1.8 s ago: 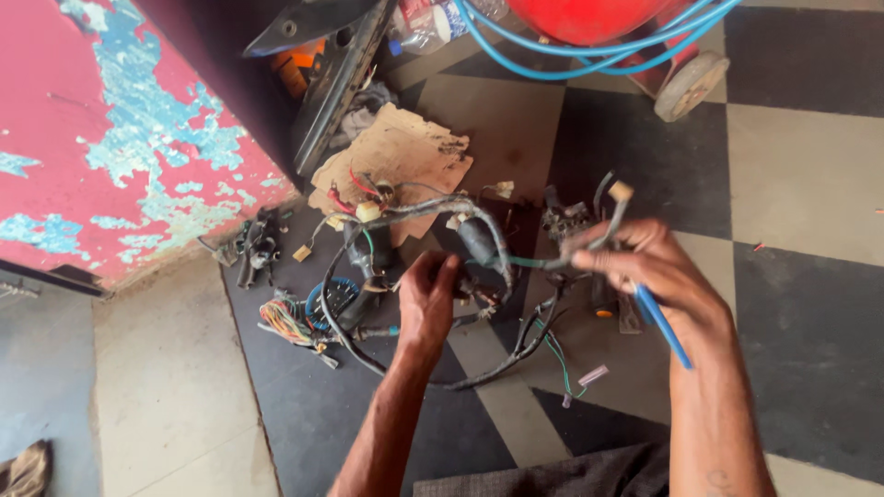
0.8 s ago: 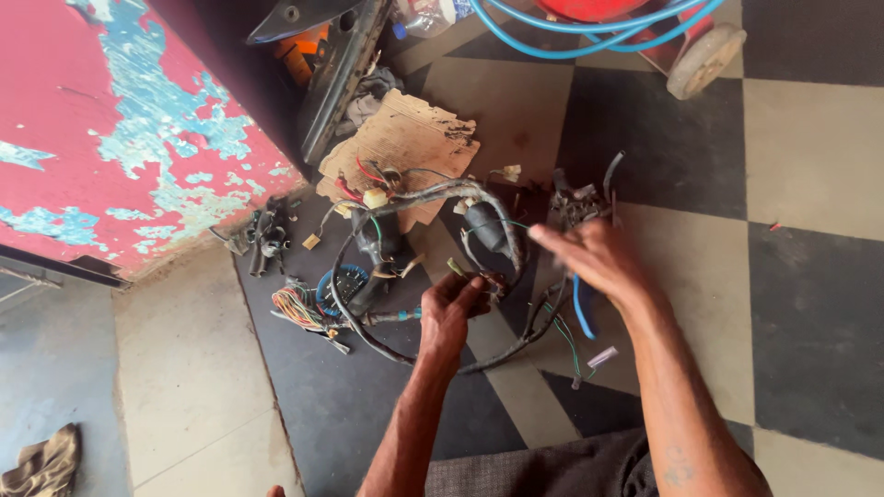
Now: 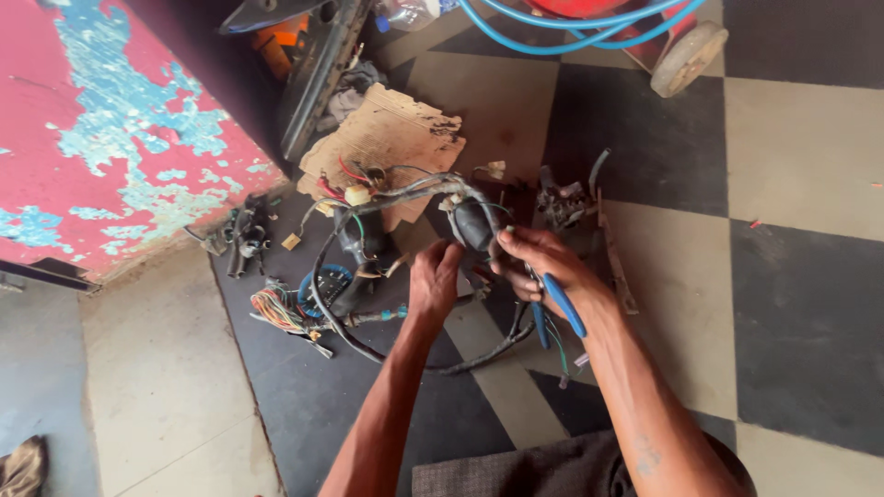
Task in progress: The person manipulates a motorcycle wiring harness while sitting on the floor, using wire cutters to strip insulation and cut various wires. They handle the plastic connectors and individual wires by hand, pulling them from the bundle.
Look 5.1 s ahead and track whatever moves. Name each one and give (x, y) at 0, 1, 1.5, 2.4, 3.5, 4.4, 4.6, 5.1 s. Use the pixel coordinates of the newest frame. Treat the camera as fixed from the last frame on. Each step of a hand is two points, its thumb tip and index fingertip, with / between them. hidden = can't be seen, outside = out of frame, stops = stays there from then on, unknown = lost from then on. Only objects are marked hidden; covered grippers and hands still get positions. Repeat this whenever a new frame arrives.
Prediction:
blue-handled wire cutters: (548, 298) (542, 312) (545, 333) (507, 305) (529, 321) (536, 318) (542, 311) (549, 308)
left hand: (457, 245)/(457, 249) (440, 222)/(430, 216) (440, 230)/(451, 236) (463, 246)/(470, 237) (472, 262)/(472, 256) (445, 251)/(446, 223) (477, 265)/(483, 251) (481, 261)/(479, 267)
right hand: (505, 236)/(497, 252) (524, 247)/(517, 266) (503, 252)/(498, 257) (490, 248)/(487, 250) (472, 279)/(481, 283) (491, 276)/(487, 275) (497, 267)/(491, 274) (502, 259)/(497, 265)

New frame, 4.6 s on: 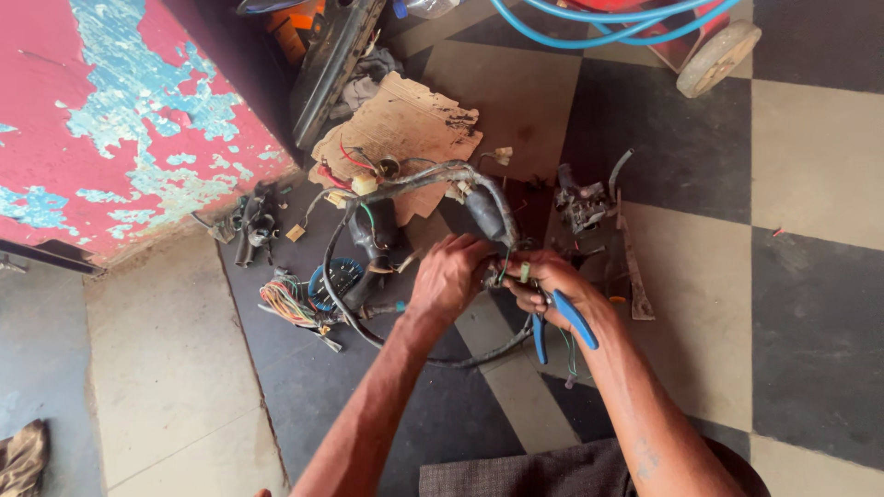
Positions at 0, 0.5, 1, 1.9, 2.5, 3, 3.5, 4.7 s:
motorcycle wiring harness: (428, 265) (434, 263) (431, 265) (439, 272) (440, 278) (449, 283) stops
blue-handled wire cutters: (554, 313) (562, 310) (527, 321) (554, 327) (583, 307) (537, 326) (543, 326) (531, 325)
left hand: (489, 263)/(496, 250) (492, 259)/(490, 266) (479, 266)/(489, 259) (512, 250)/(501, 264) (501, 278)/(507, 269) (507, 295)/(509, 286) (498, 284)/(499, 272) (511, 309)/(503, 301)
right hand: (509, 266)/(502, 272) (514, 258)/(508, 264) (498, 266)/(498, 256) (520, 265)/(514, 267) (527, 259)/(531, 254) (518, 267)/(519, 257) (508, 269)/(508, 260) (517, 262)/(514, 254)

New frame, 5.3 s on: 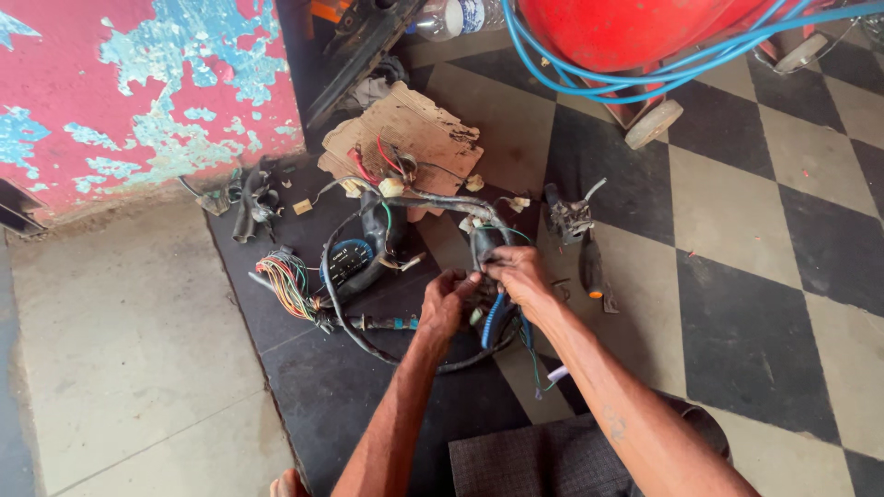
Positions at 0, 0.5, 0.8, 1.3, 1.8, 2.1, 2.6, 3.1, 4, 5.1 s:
blue-handled wire cutters: (503, 312) (514, 340) (479, 331) (492, 329) (494, 327) (485, 332) (470, 344) (478, 330) (475, 323) (495, 400)
left hand: (476, 275)/(476, 282) (473, 272)/(469, 274) (468, 272)/(463, 270) (470, 265)/(464, 266) (469, 280)/(472, 275) (455, 273)/(451, 272) (443, 263)/(441, 267) (450, 258)/(449, 261) (444, 261)/(446, 269) (408, 225)/(418, 232)
right hand: (485, 267)/(483, 260) (480, 283)/(473, 275) (478, 277)/(469, 273) (480, 268)/(475, 275) (481, 265)/(478, 272) (466, 277)/(462, 267) (453, 289)/(449, 275) (465, 273)/(461, 281) (471, 265)/(470, 264) (463, 334)/(456, 322)

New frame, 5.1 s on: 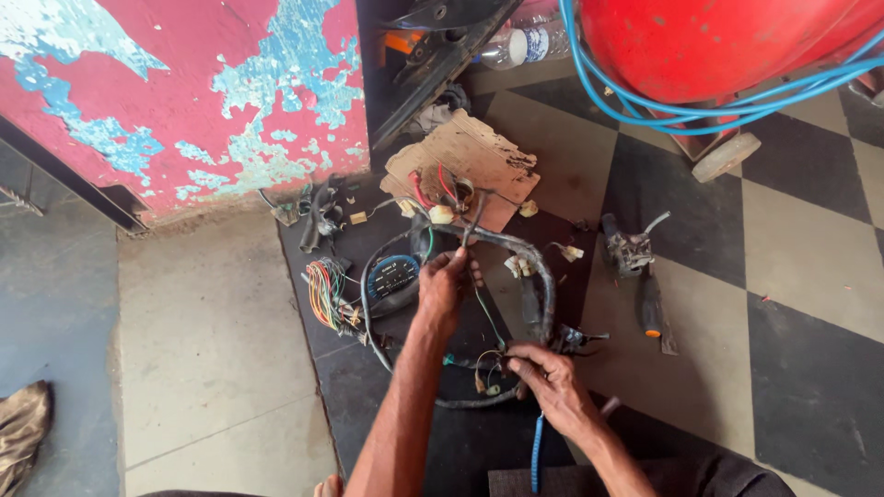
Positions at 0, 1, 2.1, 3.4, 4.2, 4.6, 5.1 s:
motorcycle wiring harness: (456, 311) (455, 318) (442, 291) (457, 299) (455, 303) stops
blue-handled wire cutters: (540, 435) (527, 363) (564, 368) (689, 493) (563, 313) (550, 314) (548, 312)
left hand: (462, 248)/(471, 256) (450, 244)/(454, 251) (454, 232)/(434, 215) (519, 290)/(520, 290) (529, 288)/(533, 299) stops
right hand: (511, 362)/(503, 350) (509, 290)/(509, 286) (544, 290)/(538, 295) outside/(724, 437) (565, 343)/(556, 296) (548, 338)/(550, 285) (546, 336)/(548, 288)

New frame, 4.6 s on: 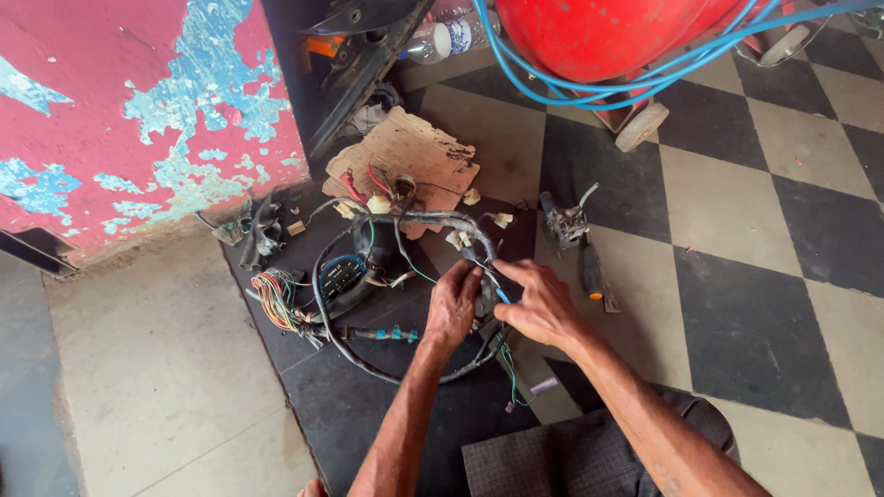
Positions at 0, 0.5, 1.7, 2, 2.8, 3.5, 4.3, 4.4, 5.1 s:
motorcycle wiring harness: (406, 295) (404, 294) (405, 295) (410, 296) (409, 298) (413, 294) (410, 247) stops
blue-handled wire cutters: (500, 289) (499, 288) (502, 290) (505, 294) (572, 297) (571, 326) (556, 333) (549, 333) (509, 335)
left hand: (479, 269)/(481, 280) (478, 268)/(480, 279) (476, 267)/(480, 277) (498, 288)/(482, 285) (476, 274)/(469, 275) (472, 312)/(458, 300) (443, 219)/(432, 204) (478, 286)/(474, 287) (507, 342)/(507, 337)
right hand: (501, 311)/(497, 261) (500, 310)/(497, 265) (507, 309)/(491, 264) (511, 316)/(495, 275) (556, 287)/(567, 278) (561, 301)/(562, 303) (539, 307)/(543, 305) (535, 311)/(538, 311) (501, 301)/(502, 297)

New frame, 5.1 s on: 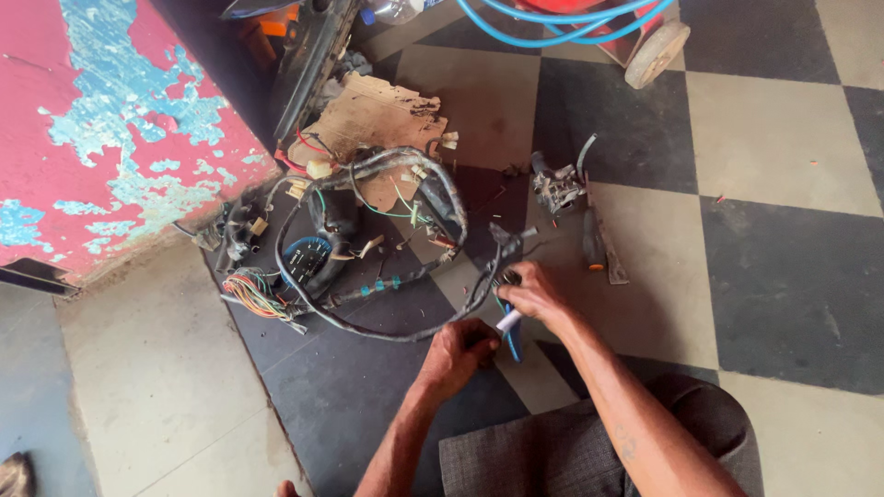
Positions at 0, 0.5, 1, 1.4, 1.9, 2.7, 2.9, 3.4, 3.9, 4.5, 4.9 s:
motorcycle wiring harness: (380, 248) (365, 252) (375, 247) (371, 247) (371, 250) (373, 263) (374, 263) (364, 279) (337, 295) (316, 293) (317, 282)
blue-handled wire cutters: (510, 326) (541, 304) (531, 298) (534, 316) (560, 321) (532, 317) (528, 331) (419, 408) outside stops
left hand: (491, 339)/(493, 334) (457, 258)/(466, 267) (450, 241)/(460, 263) (451, 239)/(459, 259) (442, 248)/(457, 257) (455, 275)/(457, 266) (447, 267)/(460, 266) (449, 278)/(456, 274) (437, 280)/(437, 276) (390, 267)/(399, 258) (369, 254)/(372, 254)
right hand: (499, 290)/(502, 285) (496, 278)/(483, 267) (489, 255)/(491, 245) (476, 262)/(478, 255) (493, 250)/(488, 261) (493, 239)/(490, 262) (495, 282)/(512, 284) (450, 275)/(445, 265) (449, 257)/(446, 257) (442, 254)/(444, 255) (422, 246)/(424, 244)

